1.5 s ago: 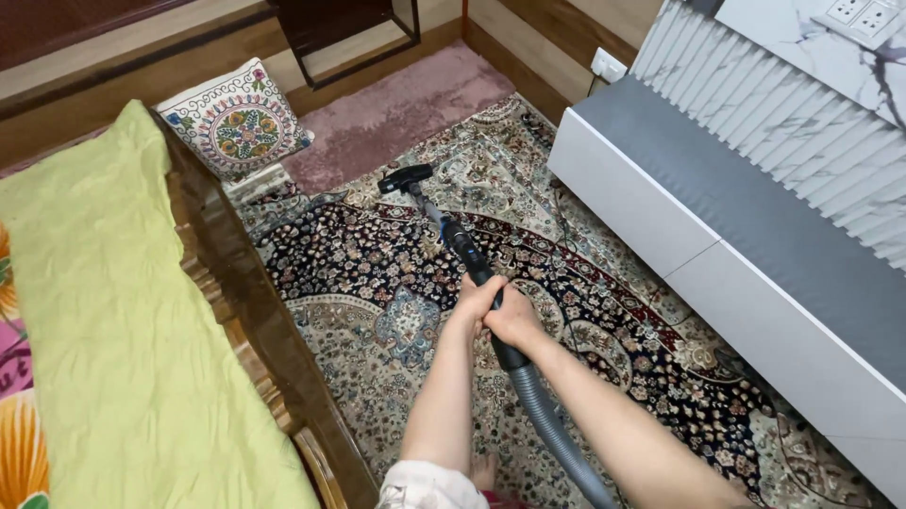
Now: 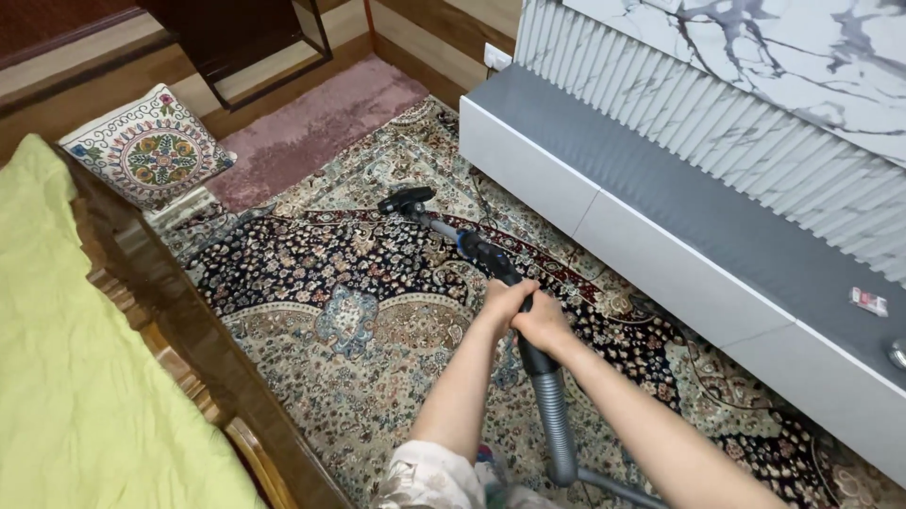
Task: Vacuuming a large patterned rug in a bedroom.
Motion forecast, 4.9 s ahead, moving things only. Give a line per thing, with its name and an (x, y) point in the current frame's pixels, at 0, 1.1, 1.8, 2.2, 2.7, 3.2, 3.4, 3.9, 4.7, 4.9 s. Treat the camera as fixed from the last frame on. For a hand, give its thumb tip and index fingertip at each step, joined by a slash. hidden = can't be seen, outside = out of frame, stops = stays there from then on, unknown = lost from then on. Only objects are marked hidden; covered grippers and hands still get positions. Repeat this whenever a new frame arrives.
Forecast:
vacuum wand with floor head and hose: (481, 254) (468, 207) (544, 363) (551, 458) outside outside outside outside outside outside
left hand: (534, 285)/(529, 292) (518, 240)/(509, 250) (600, 419)/(581, 417) outside outside outside outside outside outside outside
right hand: (512, 320)/(519, 312) (492, 264)/(497, 260) (571, 454)/(574, 443) outside outside outside outside outside outside outside

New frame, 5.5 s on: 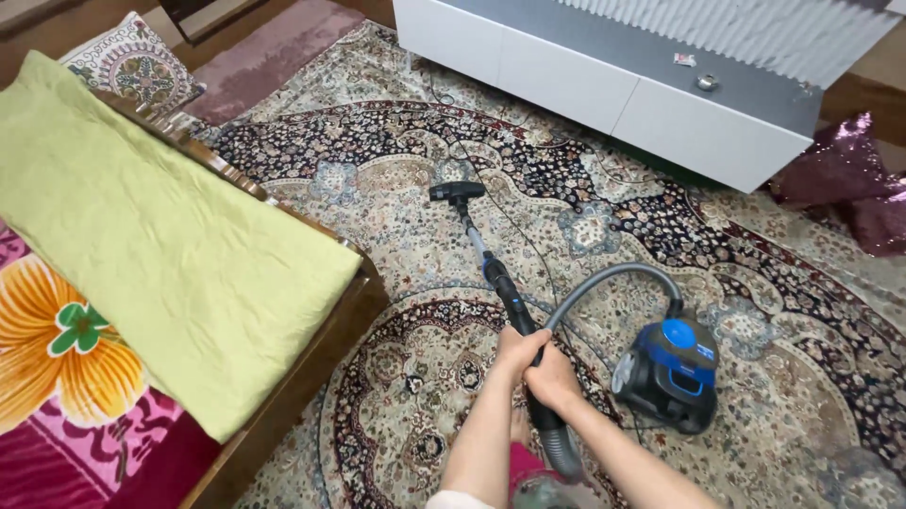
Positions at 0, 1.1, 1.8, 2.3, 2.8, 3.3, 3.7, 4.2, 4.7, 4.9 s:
vacuum wand with floor head and hose: (498, 279) (437, 75) (441, 105) (442, 134) (416, 87) (389, 44) (387, 51) (406, 115) (424, 201) (433, 210)
left hand: (546, 333)/(538, 340) (465, 113)/(459, 125) (474, 133)/(468, 147) (485, 161)/(477, 174) (461, 116)/(457, 129) (425, 76)/(421, 83) (421, 79)/(418, 89) (444, 141)/(440, 153) (466, 227)/(460, 239) (476, 246)/(469, 258)
right hand: (524, 359)/(533, 350) (444, 117)/(452, 119) (461, 145)/(466, 146) (474, 176)/(479, 176) (444, 124)/(453, 127) (406, 79)/(417, 85) (403, 84)/(411, 87) (430, 154)/(436, 157) (450, 246)/(458, 250) (460, 266)/(469, 269)

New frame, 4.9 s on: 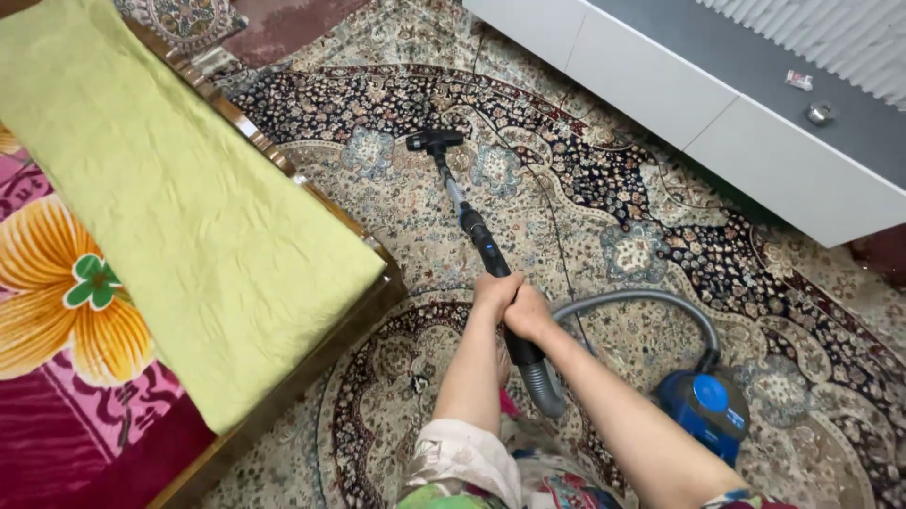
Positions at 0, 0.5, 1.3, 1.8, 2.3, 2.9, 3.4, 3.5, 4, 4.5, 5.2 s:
vacuum wand with floor head and hose: (477, 230) (510, 323) (592, 488) outside outside outside outside outside outside outside outside
left hand: (519, 277)/(508, 286) (559, 366)/(548, 372) outside outside outside outside outside outside outside outside outside
right hand: (499, 300)/(507, 302) (539, 405)/(547, 396) outside outside outside outside outside outside outside outside outside

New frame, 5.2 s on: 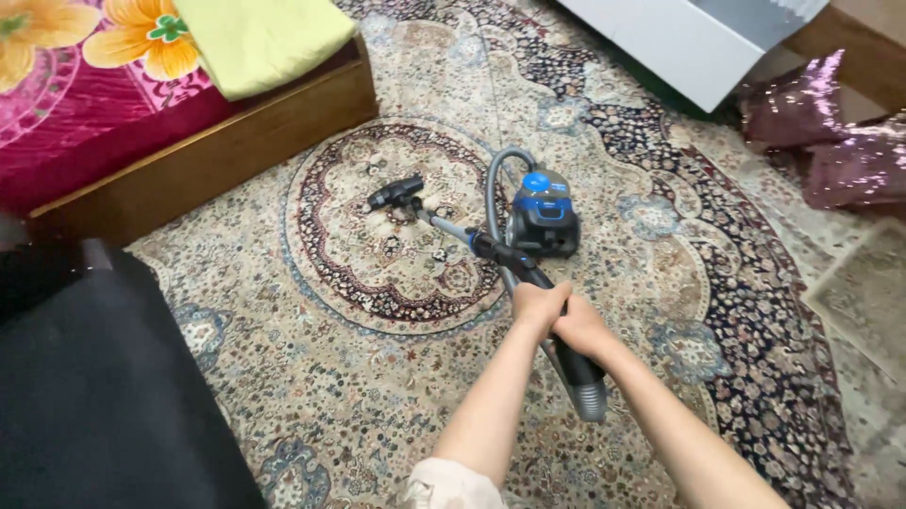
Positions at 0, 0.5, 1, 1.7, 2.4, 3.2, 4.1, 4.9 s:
vacuum wand with floor head and hose: (493, 252) (554, 262) (459, 183) (423, 91) (386, 84) (369, 103) (485, 114) (585, 105)
left hand: (567, 286)/(552, 300) (626, 318)/(610, 329) (492, 233)/(485, 240) (445, 130)/(440, 139) (408, 125)/(404, 133) (373, 161)/(371, 156) (474, 160)/(471, 158) (585, 148)/(580, 152)
right hand: (544, 319)/(547, 318) (600, 347)/(605, 343) (466, 255)/(479, 253) (412, 134)/(428, 134) (345, 116)/(360, 123) (294, 152)/(311, 155) (420, 131)/(432, 139) (544, 135)/(557, 141)

